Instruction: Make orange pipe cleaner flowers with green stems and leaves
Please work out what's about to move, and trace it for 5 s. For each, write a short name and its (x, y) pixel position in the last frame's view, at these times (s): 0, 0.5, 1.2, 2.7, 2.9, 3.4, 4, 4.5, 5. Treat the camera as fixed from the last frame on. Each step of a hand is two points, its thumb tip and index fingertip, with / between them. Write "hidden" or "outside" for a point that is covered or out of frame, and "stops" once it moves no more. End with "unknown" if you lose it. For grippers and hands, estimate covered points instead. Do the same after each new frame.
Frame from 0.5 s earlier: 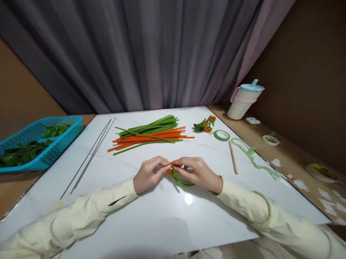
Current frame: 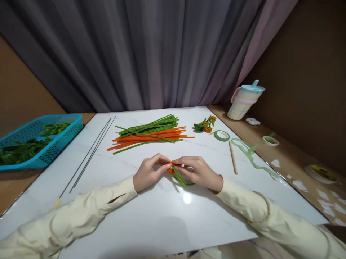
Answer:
orange pipe cleaner flower with long green stem: (171, 170) (170, 171) (171, 173) (169, 164) (169, 165) (170, 168) (173, 169) (170, 162) (173, 162)
left hand: (171, 165)/(170, 163) (172, 164)/(170, 162) (173, 166)/(172, 165) (170, 158)/(167, 161) (170, 159)/(168, 162) (174, 162)/(169, 165) (173, 163)/(171, 166) (171, 160)/(167, 162) (169, 172)/(174, 173)
right hand: (176, 167)/(170, 166) (176, 166)/(169, 167) (175, 168)/(174, 162) (173, 170)/(171, 165) (177, 169)/(171, 164) (177, 167)/(176, 170) (182, 164)/(173, 167) (178, 154)/(181, 159) (174, 164)/(174, 172)

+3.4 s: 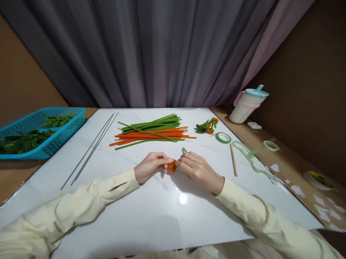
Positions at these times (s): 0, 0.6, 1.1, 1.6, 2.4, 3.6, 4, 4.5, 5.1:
left hand: (177, 161)/(171, 163) (176, 162)/(173, 164) (174, 158)/(169, 160) (171, 170)/(176, 171) (169, 172)/(175, 173) (175, 169)/(171, 176) (177, 161)/(172, 165) (175, 164)/(171, 166) (176, 166)/(172, 168)
right hand: (180, 165)/(177, 169) (184, 163)/(175, 166) (181, 153)/(183, 158) (178, 162)/(176, 171) (177, 163)/(178, 173) (181, 169)/(183, 175) (183, 163)/(178, 167) (188, 167)/(177, 170) (185, 169)/(176, 172)

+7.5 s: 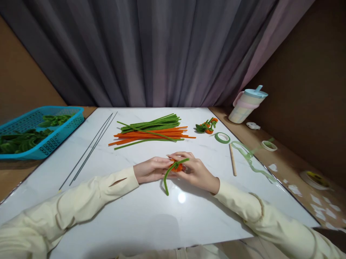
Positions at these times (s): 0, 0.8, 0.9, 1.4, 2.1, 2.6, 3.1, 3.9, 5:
orange pipe cleaner flower with long green stem: (177, 166) (178, 171) (177, 173) (178, 173) (176, 162) (175, 164) (173, 161) (170, 169) (169, 163)
left hand: (173, 163)/(182, 165) (178, 171)/(180, 176) (177, 172)/(179, 178) (179, 173)/(181, 178) (175, 165)/(181, 167) (166, 169)/(176, 165) (163, 160)/(165, 154) (173, 166)/(170, 172) (175, 160)/(169, 165)
right hand: (174, 170)/(167, 158) (169, 179)/(162, 158) (169, 180)/(161, 160) (165, 186)/(161, 157) (175, 182)/(173, 144) (192, 207)/(170, 157) (175, 168)/(173, 160) (172, 177)/(163, 156) (172, 169)/(166, 156)

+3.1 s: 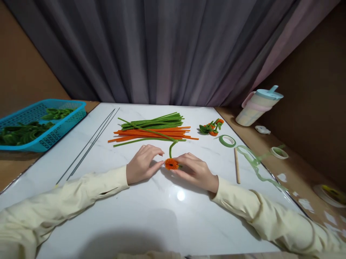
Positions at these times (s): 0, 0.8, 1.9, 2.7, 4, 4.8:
orange pipe cleaner flower with long green stem: (172, 164) (168, 172) (168, 165) (168, 167) stops
left hand: (162, 161)/(164, 156) (171, 169)/(168, 174) (173, 164)/(167, 167) (173, 165)/(167, 167) (173, 176)/(173, 164) (172, 177)/(171, 170)
right hand: (174, 172)/(172, 162) (169, 181)/(161, 158) (170, 172)/(165, 158) (176, 165)/(172, 163) (179, 164)/(176, 169) (184, 169)/(177, 173)

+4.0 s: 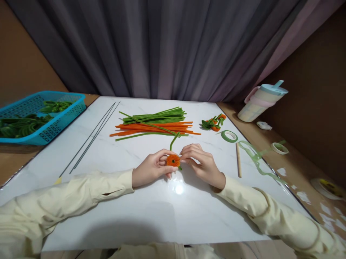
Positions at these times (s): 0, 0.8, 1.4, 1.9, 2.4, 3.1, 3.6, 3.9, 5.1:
left hand: (178, 169)/(177, 158) (177, 170)/(175, 164) (177, 166)/(173, 159) (177, 169)/(175, 162) (176, 166)/(174, 160) (175, 169)/(175, 158) (175, 166)/(170, 159) (175, 168)/(170, 161) (173, 166)/(174, 159)
right hand: (184, 158)/(181, 163) (189, 162)/(181, 167) (183, 157)/(180, 157) (179, 162)/(177, 164) (180, 168)/(176, 161) (174, 168)/(175, 160) (177, 166)/(177, 158) (180, 164)/(180, 166) (176, 168)/(174, 156)

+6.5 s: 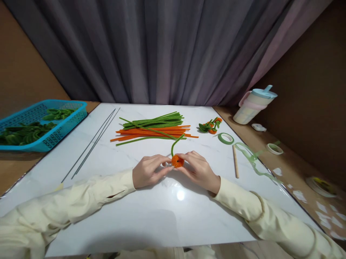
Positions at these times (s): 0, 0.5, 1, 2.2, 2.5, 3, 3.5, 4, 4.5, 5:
orange pipe cleaner flower with long green stem: (178, 161) (176, 162) (176, 165) (176, 167) stops
left hand: (170, 167)/(173, 163) (168, 166)/(171, 163) (170, 165)/(171, 166) (164, 166)/(171, 168) (162, 166)/(170, 168) (162, 166)/(170, 168) stops
right hand: (177, 167)/(176, 157) (176, 169)/(175, 160) (174, 173)/(174, 162) (175, 181)/(179, 166) (180, 171)/(181, 169) (191, 166)/(182, 169) (190, 170)/(180, 172) (190, 166)/(180, 169) (189, 168)/(177, 171) (184, 165)/(178, 166)

